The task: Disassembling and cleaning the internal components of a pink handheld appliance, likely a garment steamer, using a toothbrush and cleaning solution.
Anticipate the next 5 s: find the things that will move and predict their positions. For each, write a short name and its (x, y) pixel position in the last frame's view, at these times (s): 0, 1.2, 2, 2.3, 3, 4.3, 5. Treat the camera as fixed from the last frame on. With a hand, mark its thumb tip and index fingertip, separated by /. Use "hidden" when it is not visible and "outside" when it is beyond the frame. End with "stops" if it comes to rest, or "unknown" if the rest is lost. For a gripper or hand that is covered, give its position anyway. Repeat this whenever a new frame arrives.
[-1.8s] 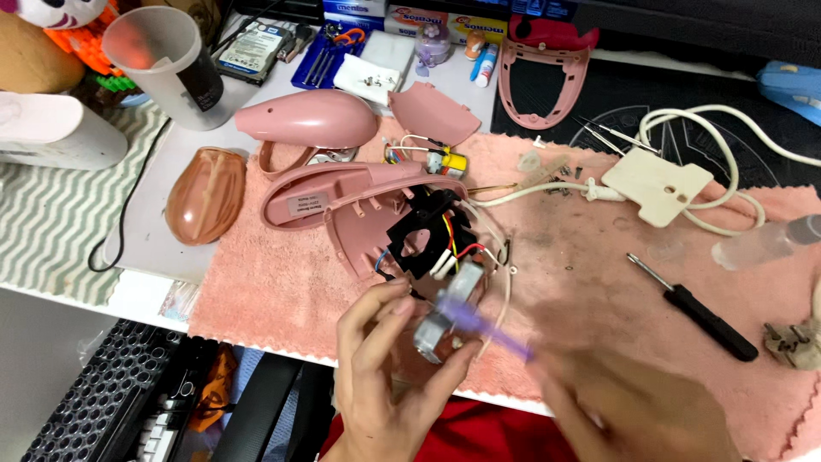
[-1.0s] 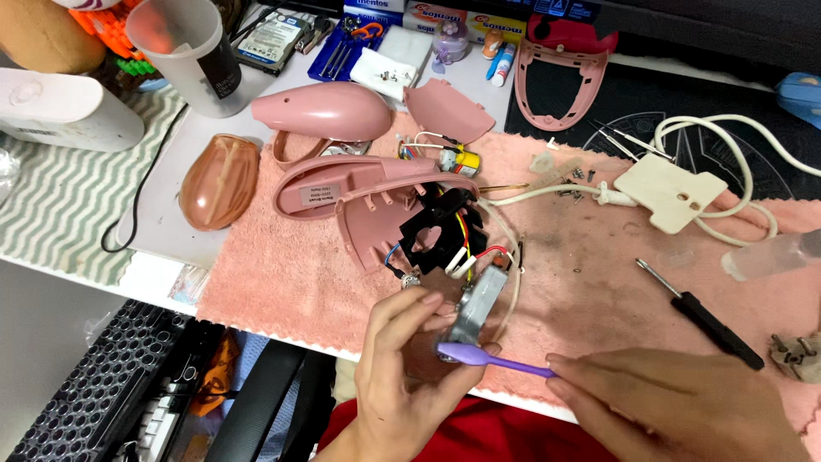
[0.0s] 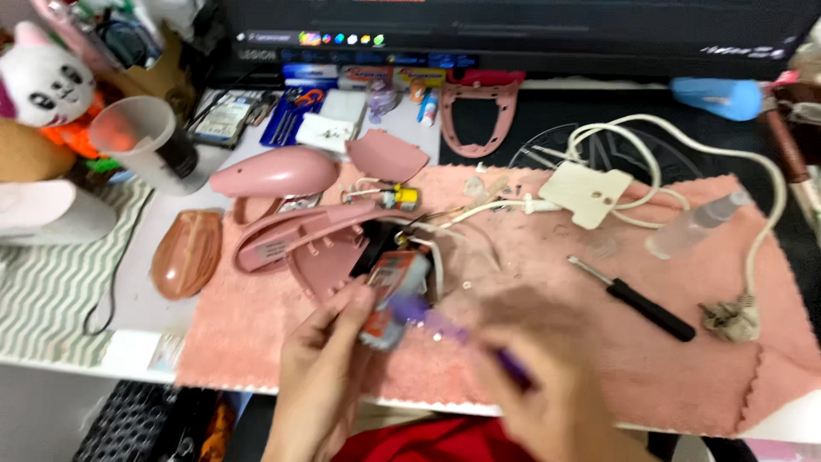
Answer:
purple toothbrush: (462, 336) (573, 303) (556, 265) (514, 235) (488, 223) (540, 285) (540, 285)
gray metal heating block: (393, 296) (459, 281) (442, 233) (436, 232) (436, 244) (433, 251) (435, 263)
clear spray bottle: (694, 225) (694, 225) (694, 225) (694, 225) (694, 225) (655, 283) (508, 290)
left hand: (362, 296)/(370, 285) (470, 301)/(456, 267) (453, 256)/(431, 232) (444, 253)/(427, 229) (444, 265)/(428, 242) (442, 273)/(422, 250) (442, 286)/(419, 258)
right hand: (474, 351)/(474, 348) (584, 327)/(579, 309) (588, 294)/(574, 276) (562, 260)/(554, 250) (536, 266)/(537, 251) (623, 288)/(638, 264) (491, 305)/(488, 270)

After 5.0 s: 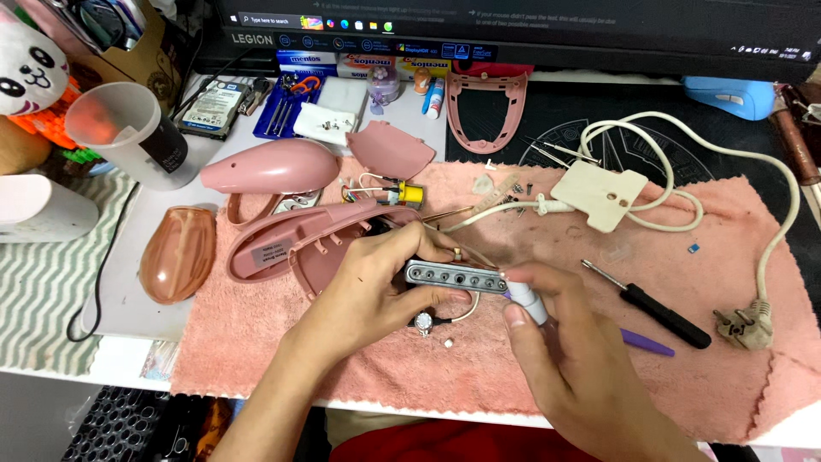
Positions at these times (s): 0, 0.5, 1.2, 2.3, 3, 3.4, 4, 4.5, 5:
purple toothbrush: (616, 335) (616, 335) (616, 335) (568, 296) (556, 275) (551, 282) (524, 297) (510, 291) (503, 290)
gray metal heating block: (457, 277) (443, 278) (458, 277) (454, 270) (452, 260) (449, 259) (464, 272) stops
clear spray bottle: (529, 302) (482, 313) (747, 221) (720, 242) stops
left hand: (464, 302)/(440, 272) (458, 293)/(444, 271) (468, 304)/(435, 277) (462, 290)/(443, 269) (460, 283)/(442, 254) (457, 282)/(438, 257) (467, 297)/(453, 267) (468, 293)/(459, 269) (471, 303)/(454, 265)
right hand: (513, 320)/(509, 282) (463, 331)/(464, 284) (716, 223)/(758, 179) (595, 311)/(598, 305) (577, 292)/(570, 278) (586, 298)/(581, 284) (567, 301)/(564, 294) (544, 297)/(550, 294) (537, 294)/(540, 287)

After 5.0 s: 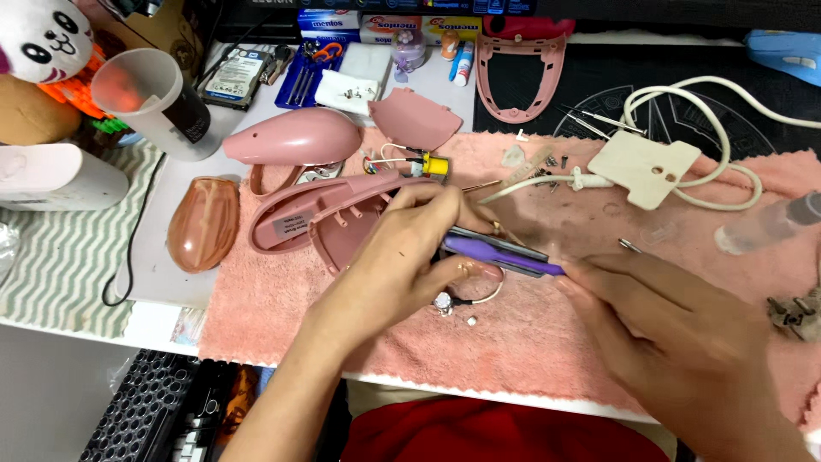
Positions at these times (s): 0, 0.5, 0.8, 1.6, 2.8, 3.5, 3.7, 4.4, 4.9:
purple toothbrush: (535, 264) (576, 287) (535, 270) (522, 246) (571, 256) (600, 278) (514, 248) (574, 263) (608, 261)
gray metal heating block: (493, 250) (485, 257) (482, 252) (478, 244) (482, 231) (477, 240) (479, 243) (469, 238) (471, 238)
left hand: (494, 281)/(478, 240) (484, 282)/(483, 247) (481, 271)/(476, 241) (488, 261)/(479, 234) (490, 253)/(472, 231) (487, 265)/(466, 234) (489, 264)/(472, 231) (479, 261)/(456, 233) (478, 257)/(462, 237)
right hand: (568, 274)/(572, 266) (611, 301)/(621, 295) (576, 281)/(573, 268) (540, 259)/(536, 242) (578, 269)/(577, 252) (637, 290)/(638, 270) (548, 255)/(547, 241) (621, 278)/(617, 260) (641, 286)/(631, 261)

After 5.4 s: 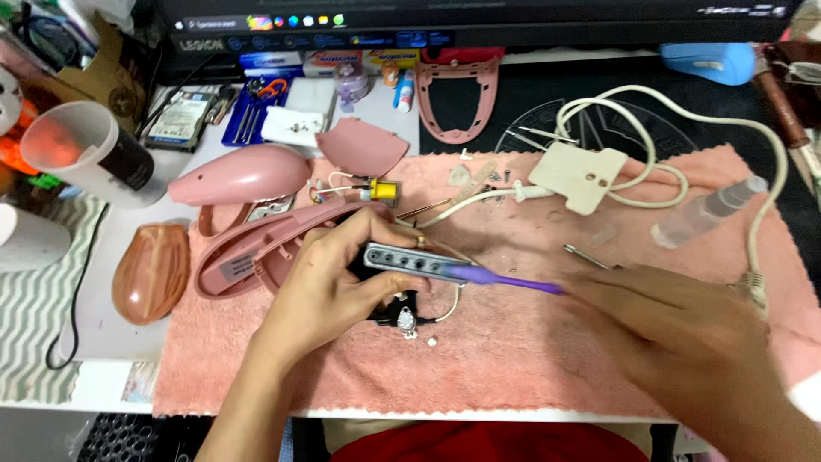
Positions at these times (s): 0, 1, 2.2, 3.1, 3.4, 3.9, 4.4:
purple toothbrush: (526, 284) (566, 303) (612, 291) (545, 306) stops
gray metal heating block: (417, 263) (432, 269) (381, 251) (333, 224) (312, 226) (353, 236) (492, 288)
left hand: (428, 285)/(408, 261) (440, 291)/(421, 263) (399, 280)/(362, 241) (355, 252)/(307, 209) (335, 254)/(285, 219) (372, 271)/(332, 223) (487, 302)/(490, 300)
right hand: (576, 307)/(566, 279) (598, 319)/(602, 301) (625, 315)/(618, 292) (429, 355)/(398, 324) (439, 363)/(409, 349) (520, 258)/(524, 203) (520, 210)/(513, 201)

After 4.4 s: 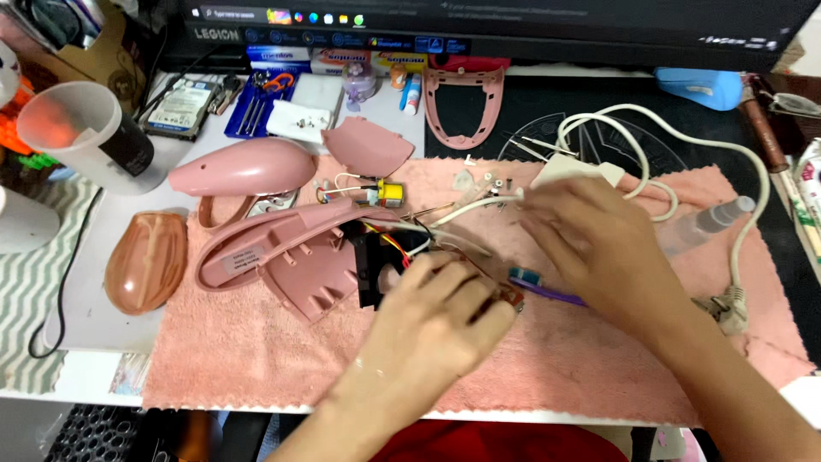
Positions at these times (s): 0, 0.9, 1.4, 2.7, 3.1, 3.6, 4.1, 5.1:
purple toothbrush: (564, 296) (564, 296) (564, 296) (580, 312) (610, 270) (580, 240) (515, 215) (490, 221)
gray metal heating block: (500, 295) (486, 257) (484, 281) (481, 305) (490, 306) (473, 333) (474, 324) (476, 306)
black plastic bracket: (385, 261) (388, 265) (358, 255) stops
thin translucent tube: (470, 245) (470, 245) (470, 245) (470, 245) (470, 245) (470, 245) (465, 242) (449, 247)
left hand: (495, 308)/(498, 307) (392, 287)/(355, 264) (338, 270)/(337, 270) (426, 362)/(464, 322) (463, 300)/(515, 250) (462, 322)/(513, 300) (430, 328)/(505, 297) (418, 325)/(398, 332)
right hand: (528, 220)/(521, 211) (503, 277)/(516, 254) (503, 291)/(515, 285) (565, 307)/(566, 277) (602, 290)/(597, 276) (531, 269)/(526, 246) (484, 234)/(494, 228) (463, 247)/(472, 239)

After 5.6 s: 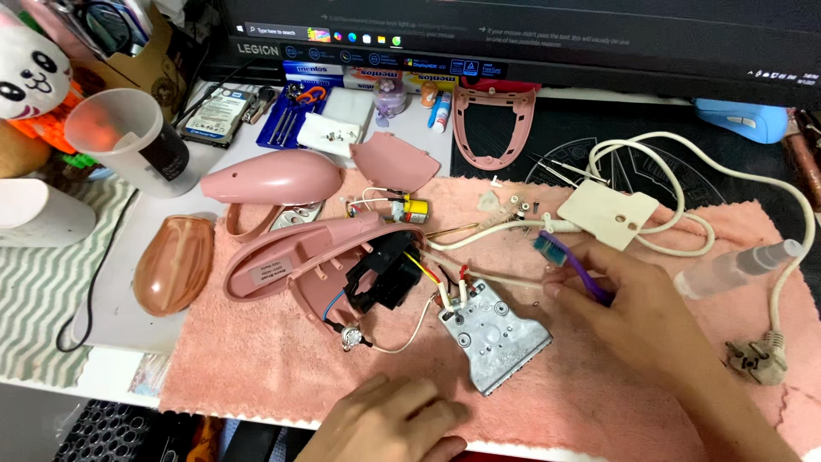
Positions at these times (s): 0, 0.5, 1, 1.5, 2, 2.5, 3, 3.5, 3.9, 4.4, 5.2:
purple toothbrush: (580, 271) (461, 249) (426, 216) (487, 238) (580, 328) (525, 296) stops
gray metal heating block: (495, 336) (494, 340) (492, 336) (490, 336) (489, 341) (488, 342) (494, 322) (451, 355) (505, 328) (509, 332) (510, 335)
thin translucent tube: (494, 276) (440, 267) (453, 273) (471, 281) stops
left hand: (465, 436)/(465, 415) (518, 426)/(490, 335) (496, 400)/(484, 330) (495, 402)/(482, 332) (447, 388)/(446, 362) (470, 408)/(456, 403) (444, 387)/(437, 360) (423, 398)/(434, 371) (421, 366)/(414, 339) (427, 313)/(425, 296) (441, 334)/(448, 318)
right hand: (554, 291)/(556, 284) (436, 268)/(493, 276) (411, 226)/(431, 228) (484, 251)/(482, 252) (589, 339)/(571, 307) (518, 395)/(533, 307) (521, 367)/(491, 332) (465, 448)/(437, 418) (517, 387)/(504, 345) (504, 396)/(517, 332) (506, 403)/(534, 316)

